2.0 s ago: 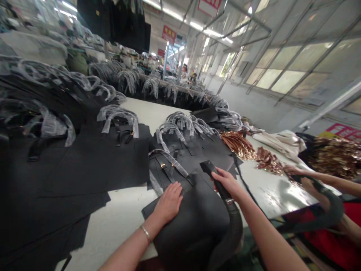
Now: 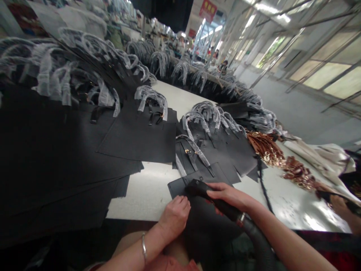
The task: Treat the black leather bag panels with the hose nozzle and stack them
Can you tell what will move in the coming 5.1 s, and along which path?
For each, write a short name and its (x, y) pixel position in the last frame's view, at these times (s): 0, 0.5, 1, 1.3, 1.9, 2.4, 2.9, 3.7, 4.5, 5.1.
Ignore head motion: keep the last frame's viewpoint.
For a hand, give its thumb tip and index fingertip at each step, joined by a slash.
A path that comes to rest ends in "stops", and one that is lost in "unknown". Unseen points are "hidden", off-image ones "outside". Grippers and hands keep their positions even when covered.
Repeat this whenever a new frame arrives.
black hose nozzle: (209, 194) (209, 197) (195, 203) (188, 199) (223, 187) (219, 193) (215, 200) (209, 200) (220, 214) (254, 223)
black leather bag panel with handle: (206, 215) (207, 216) (204, 215) (201, 215) (204, 209) (202, 189) (202, 208) (200, 202) (206, 228) (207, 219)
left hand: (186, 208)/(191, 204) (187, 208)/(190, 205) (194, 225)/(191, 219) (193, 222)/(190, 220) (187, 180)/(190, 178) (190, 159)/(190, 160) (194, 184)/(193, 184) (191, 189)/(192, 189) (198, 203)/(196, 194) (183, 193)/(183, 186)
right hand: (204, 192)/(201, 191) (207, 196)/(201, 192) (189, 202)/(183, 196) (185, 201)/(179, 197) (219, 185)/(216, 172) unknown

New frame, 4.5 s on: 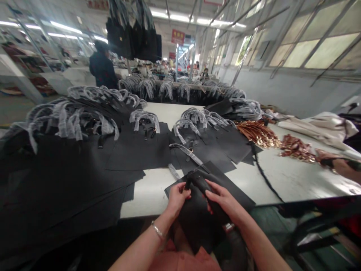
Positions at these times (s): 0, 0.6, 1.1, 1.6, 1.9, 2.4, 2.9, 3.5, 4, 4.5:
black hose nozzle: (208, 193) (239, 195) (289, 238) (277, 218) (271, 223) (261, 221) (259, 223) (259, 223) (256, 220) (248, 215)
black leather bag panel with handle: (203, 211) (205, 205) (205, 206) (195, 198) (185, 185) (180, 185) (180, 181) (180, 184) (179, 183) hidden
left hand: (193, 191)/(191, 185) (181, 187)/(180, 182) (181, 185)/(179, 184) (177, 173)/(176, 169) (173, 154)/(172, 149) (218, 196)/(220, 199) (222, 202)/(221, 202) (223, 197)/(223, 197) (223, 195)/(220, 197) unknown
right hand: (207, 194)/(204, 182) (239, 193)/(237, 184) (285, 227)/(279, 220) (271, 205)/(268, 202) (269, 215)/(265, 205) (261, 220)/(257, 208) (259, 221)/(255, 210) (259, 222)/(256, 211) (256, 221)/(253, 210) (249, 219)/(245, 206)

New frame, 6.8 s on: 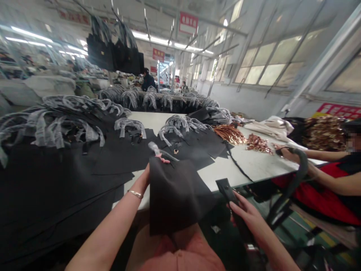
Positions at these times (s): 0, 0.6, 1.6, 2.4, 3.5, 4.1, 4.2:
black hose nozzle: (230, 199) (194, 184) (181, 181) (172, 177) (173, 177) (183, 170) (182, 167)
black leather bag panel with handle: (176, 194) (171, 206) (168, 206) (164, 204) (165, 203) (170, 197) (169, 193)
left hand: (162, 154)/(162, 159) (170, 182)/(170, 177) (168, 188)/(164, 182) (151, 192)/(157, 189) (151, 173)/(151, 172) (164, 161)/(162, 160) (166, 161)/(165, 159)
right hand: (229, 201)/(230, 191) (190, 180)/(187, 178) (179, 179)/(177, 177) (168, 178)/(168, 173) (172, 178)/(173, 171) (181, 170)/(184, 165) (180, 167)/(182, 162)

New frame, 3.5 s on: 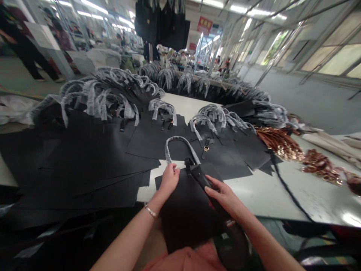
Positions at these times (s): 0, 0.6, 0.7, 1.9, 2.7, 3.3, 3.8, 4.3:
black hose nozzle: (205, 184) (219, 181) (219, 177) (224, 192) (223, 195) (225, 191) (215, 193) (221, 191)
black leather bag panel with handle: (189, 207) (196, 203) (196, 200) (196, 212) (190, 208) (194, 209) (193, 206) (193, 203)
left hand: (179, 168)/(179, 167) (195, 159)/(193, 157) (198, 160)/(196, 157) (203, 185)/(202, 179) (172, 182)/(164, 179) (183, 184)/(185, 185) (184, 188)/(185, 190) (177, 172)/(178, 164)
right hand: (206, 187)/(205, 175) (220, 182)/(219, 172) (220, 179)/(218, 169) (229, 197)/(224, 182) (226, 200)/(224, 188) (230, 199)/(226, 185) (218, 201)/(216, 186) (224, 197)/(223, 185)

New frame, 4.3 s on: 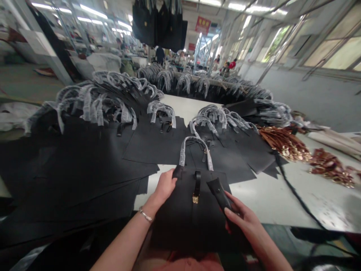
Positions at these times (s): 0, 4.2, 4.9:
black hose nozzle: (222, 199) (239, 200) (244, 196)
stack of black leather bag panels: (155, 143) (198, 178) (191, 194)
black leather bag panel with handle: hidden (214, 188) (209, 211)
left hand: (175, 178)/(177, 169) (187, 149)/(181, 140) (213, 194)/(212, 181)
right hand: (225, 207)/(224, 192) (241, 207)/(238, 195) (241, 187)/(238, 186)

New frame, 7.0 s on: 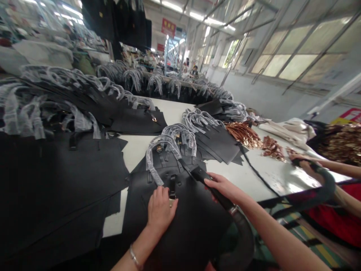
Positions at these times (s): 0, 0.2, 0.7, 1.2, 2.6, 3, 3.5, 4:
black hose nozzle: (209, 184) (203, 197) (195, 205) (197, 195) (192, 192) (193, 196) (179, 203) (166, 204)
black leather bag panel with handle: (189, 218) (186, 223) (188, 231) (188, 230) (189, 228) (188, 229) (185, 227) (183, 230)
left hand: (174, 198)/(170, 191) (172, 200)/(169, 197) (179, 200)/(177, 195) (171, 200)/(170, 189) (174, 212)/(180, 204) (175, 218)/(180, 213) (176, 220)/(180, 217) (177, 221)/(177, 219)
right hand: (204, 180)/(202, 174) (201, 198)/(198, 187) (196, 204)/(190, 195) (196, 194)/(193, 185) (186, 185)/(185, 180) (187, 192)/(184, 184) (168, 200)/(167, 197) (157, 203)/(156, 197)

